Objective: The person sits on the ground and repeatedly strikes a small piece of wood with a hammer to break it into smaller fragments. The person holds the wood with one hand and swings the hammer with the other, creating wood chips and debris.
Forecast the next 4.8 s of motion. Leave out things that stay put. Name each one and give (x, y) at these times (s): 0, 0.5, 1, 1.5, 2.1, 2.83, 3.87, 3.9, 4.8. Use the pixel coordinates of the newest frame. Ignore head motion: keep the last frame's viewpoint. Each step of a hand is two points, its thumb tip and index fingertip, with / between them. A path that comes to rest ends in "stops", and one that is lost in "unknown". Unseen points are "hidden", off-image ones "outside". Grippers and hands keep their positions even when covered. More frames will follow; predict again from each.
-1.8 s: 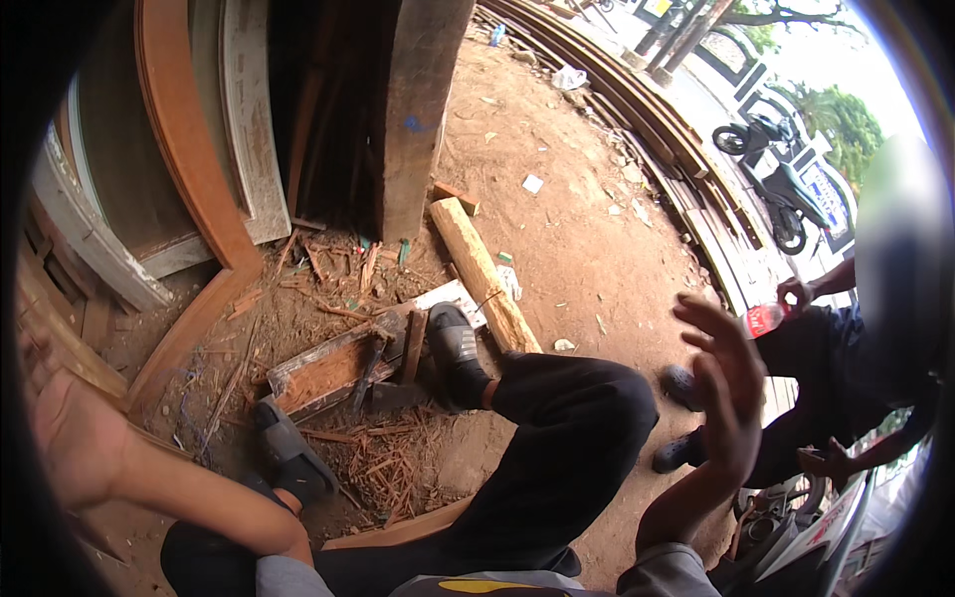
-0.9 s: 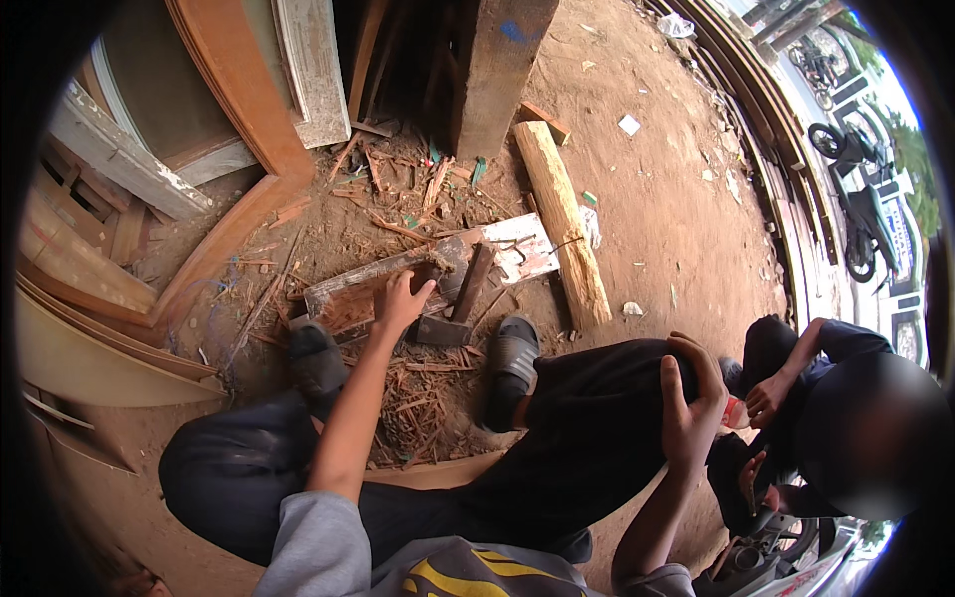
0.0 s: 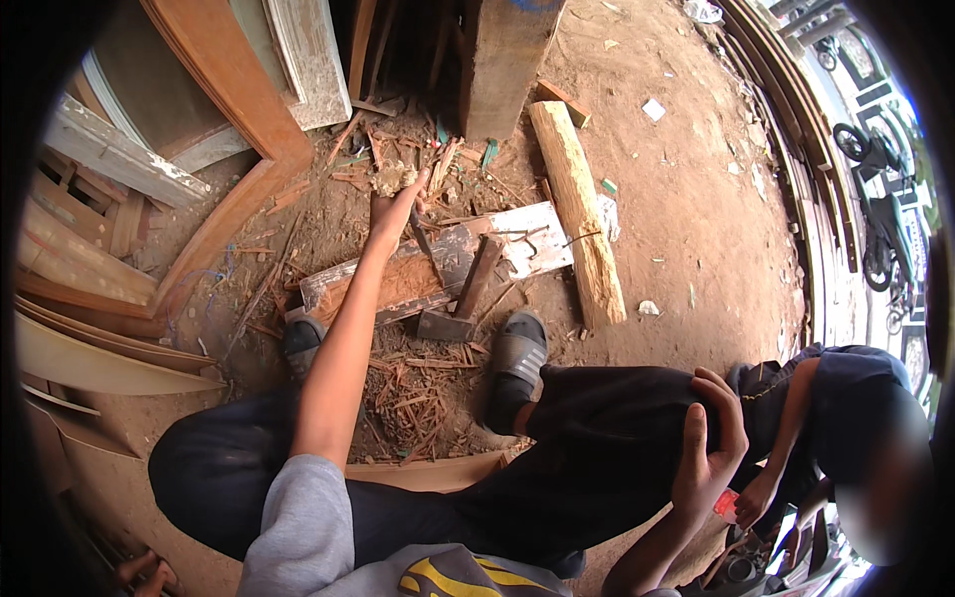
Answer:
chisel with frayed wooden handle: (412, 218) (410, 207) (410, 210) (419, 198) (420, 191) (421, 186) (419, 188) (417, 188) (418, 202)
hammer with wooden handle: (470, 293) (470, 293) (470, 293) (470, 293) (468, 306) (514, 361) (410, 95) (399, 93) (417, 177)
right hand: (696, 405)/(700, 388) (701, 396)/(701, 379) (690, 402)/(695, 383) (651, 438)/(668, 398) (488, 284)/(486, 252) (511, 381)/(531, 379) (363, 72)/(395, 75) (360, 74)/(392, 73) (414, 204)/(439, 209)

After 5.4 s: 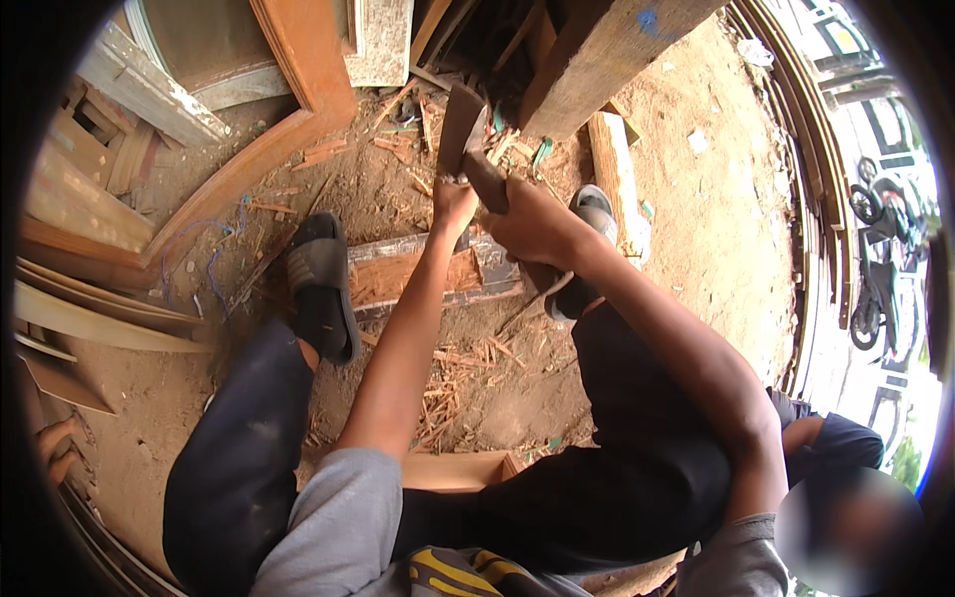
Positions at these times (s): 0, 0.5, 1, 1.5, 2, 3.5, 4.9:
chisel with frayed wooden handle: (457, 191) (443, 205) (453, 177) (479, 197) (464, 199) (464, 199) (442, 206)
hammer with wooden handle: (489, 182) (525, 186) (532, 252) (536, 253) (538, 257) (579, 158) (540, 263)
left hand: (480, 165)/(482, 163) (456, 159)/(455, 169) (452, 129)/(440, 142) (518, 194)/(497, 204) (501, 198)/(489, 207) (490, 206)/(487, 198) (454, 168)/(452, 185)
right hand: (488, 212)/(507, 203) (511, 202)/(524, 220) (528, 272)/(544, 285) (537, 275)/(541, 283) (538, 279)/(556, 289) (572, 198)/(578, 198) (530, 284)/(547, 299)

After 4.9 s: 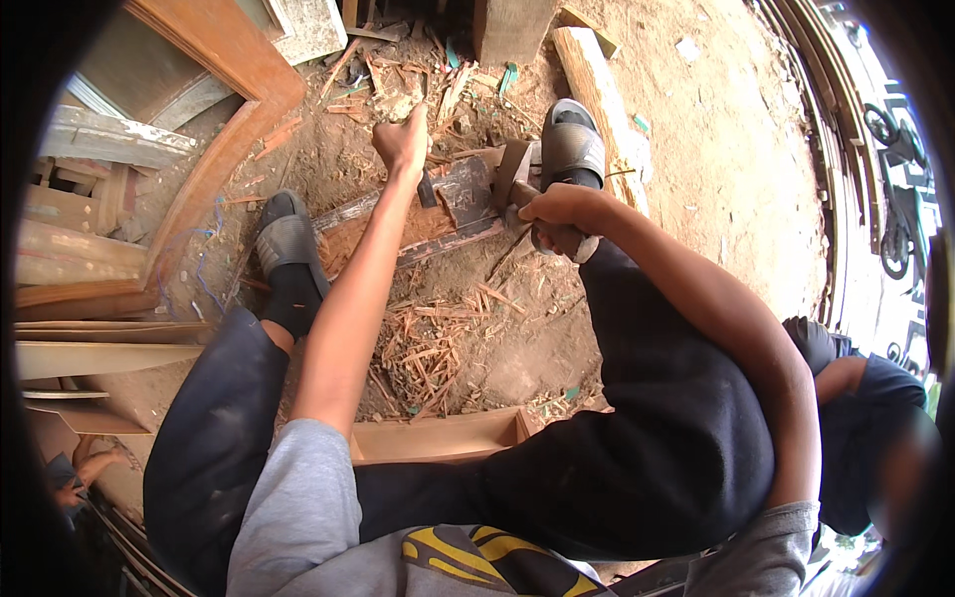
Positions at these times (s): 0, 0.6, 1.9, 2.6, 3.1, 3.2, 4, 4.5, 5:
chisel with frayed wooden handle: (413, 154) (412, 146) (403, 129) (405, 127) (410, 123) (412, 122) (423, 139) (404, 155) (413, 168)
hammer with wooden handle: (527, 197) (528, 199) (391, 23) (391, 47) (452, 0) (414, 24) (512, 165) stops
left hand: (419, 112)/(419, 130) (417, 102)/(422, 127) (419, 113)/(424, 132) (412, 117)/(418, 136) (421, 114)/(429, 134) (421, 116)/(430, 133) (426, 116)/(426, 126) (418, 114)/(409, 128) (435, 138)/(431, 150)
right hand: (519, 221)/(540, 236) (517, 211)/(534, 226) (372, 52)/(404, 45) (369, 65)/(386, 45) outside (360, 8)/(394, 6) (507, 184)/(522, 194) stops

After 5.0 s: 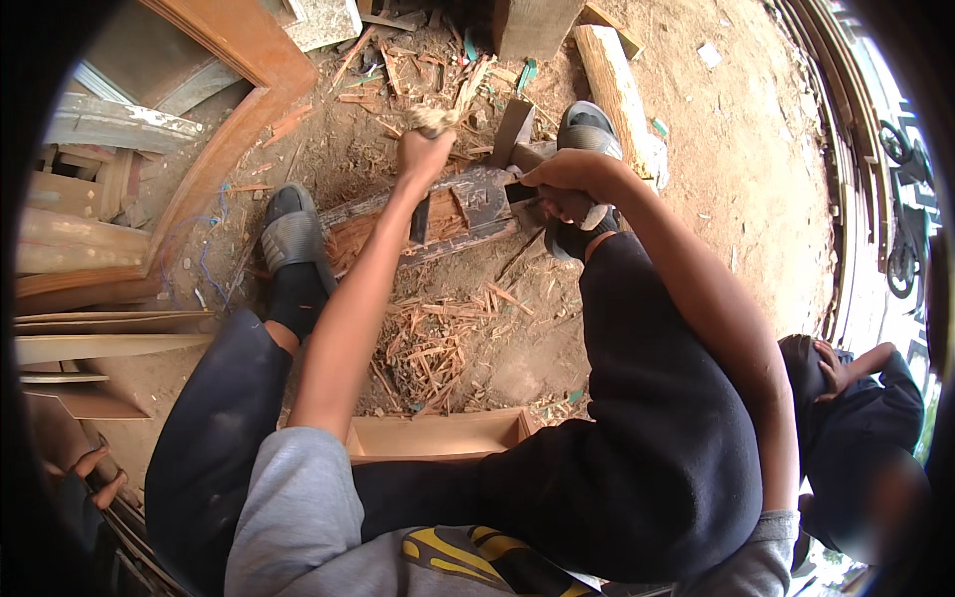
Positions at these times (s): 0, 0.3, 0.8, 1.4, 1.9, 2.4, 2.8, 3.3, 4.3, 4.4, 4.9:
chisel with frayed wooden handle: (425, 161) (416, 138) (406, 126) (431, 127) (419, 128) (414, 128) (413, 126) (431, 120) (431, 152) (430, 147) (406, 116)
hammer with wooden handle: (531, 161) (544, 173) (540, 170) (538, 30) (454, 47) (477, 117) (462, 14) (597, 56) (534, 195) stops
left hand: (448, 131)/(444, 143) (431, 93)/(429, 110) (423, 107)/(426, 123) (448, 118)/(448, 117) (452, 114)/(451, 112) (434, 115)/(431, 115) (437, 119)/(436, 119) (444, 115)/(449, 124) (438, 108)/(437, 119) (435, 110)/(437, 124) (423, 100)/(431, 120)
right hand: (525, 181)/(538, 193) (521, 177)/(523, 189) (519, 177)/(530, 185) outside (440, 72)/(479, 84) (459, 150)/(494, 154) (442, 65)/(473, 65) outside (534, 215)/(556, 231) (535, 220)/(553, 231) (542, 213)/(563, 228)

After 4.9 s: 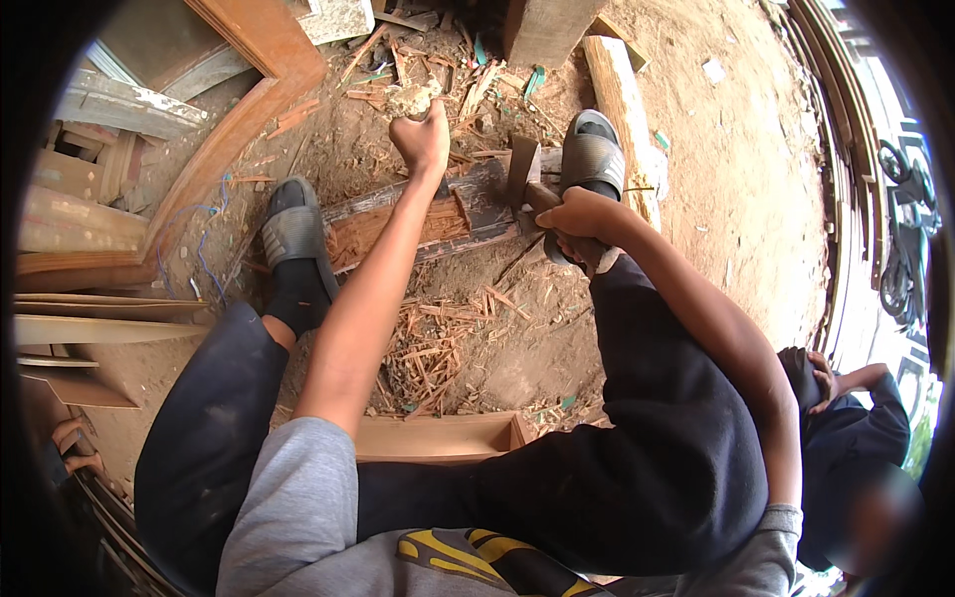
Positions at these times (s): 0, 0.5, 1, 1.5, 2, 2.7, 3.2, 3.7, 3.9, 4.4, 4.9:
chisel with frayed wooden handle: (416, 116) (428, 110) (431, 117) (442, 116) (433, 141) (427, 139) (420, 157) (423, 125) (426, 126) (417, 124) (440, 128)
hammer with wooden handle: (545, 200) (542, 189) outside (557, 31) (514, 127) (536, 184) (538, 181) (539, 183) (540, 180) (540, 181) (647, 24)
left hand: (434, 101)/(440, 122) (444, 104)/(448, 126) (458, 107)/(463, 120) (455, 110)/(462, 126) (443, 102)/(441, 119) (442, 102)/(439, 118) (430, 112)/(423, 135) (439, 109)/(446, 127) (440, 112)/(448, 129) (435, 116)/(441, 135) (461, 119)/(470, 136)
right hand: (545, 220)/(565, 235) (536, 196)/(552, 214) (467, 16)/(503, 9) outside (500, 145)/(524, 168) (527, 196)/(544, 213) (533, 204)/(544, 216) (531, 191)/(541, 209) (532, 192)/(547, 210) (531, 188)/(547, 209) outside

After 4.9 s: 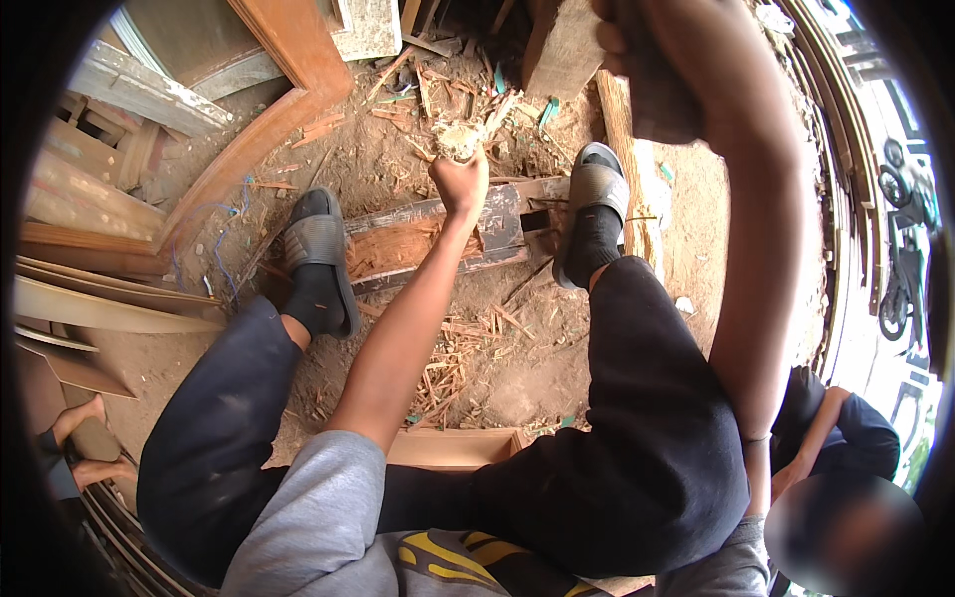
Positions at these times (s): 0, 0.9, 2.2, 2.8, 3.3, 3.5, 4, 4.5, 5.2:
hammer with wooden handle: (654, 75) (478, 159) (553, 79) (550, 189) (567, 103) (594, 78) (593, 94) (487, 122) (527, 137)
left hand: (478, 145)/(486, 162) (470, 149)/(468, 161) (461, 157)/(462, 157) (468, 141)/(471, 153) (462, 142)/(464, 155) (475, 144)/(478, 161) stops
right hand: outside/(606, 15) (499, 196)/(513, 183) (521, 83)/(550, 85) (546, 218)/(560, 226) (552, 124)/(567, 136) (510, 32)/(524, 33) (526, 28)/(534, 54) (489, 125)/(504, 135) (520, 158)/(533, 176)

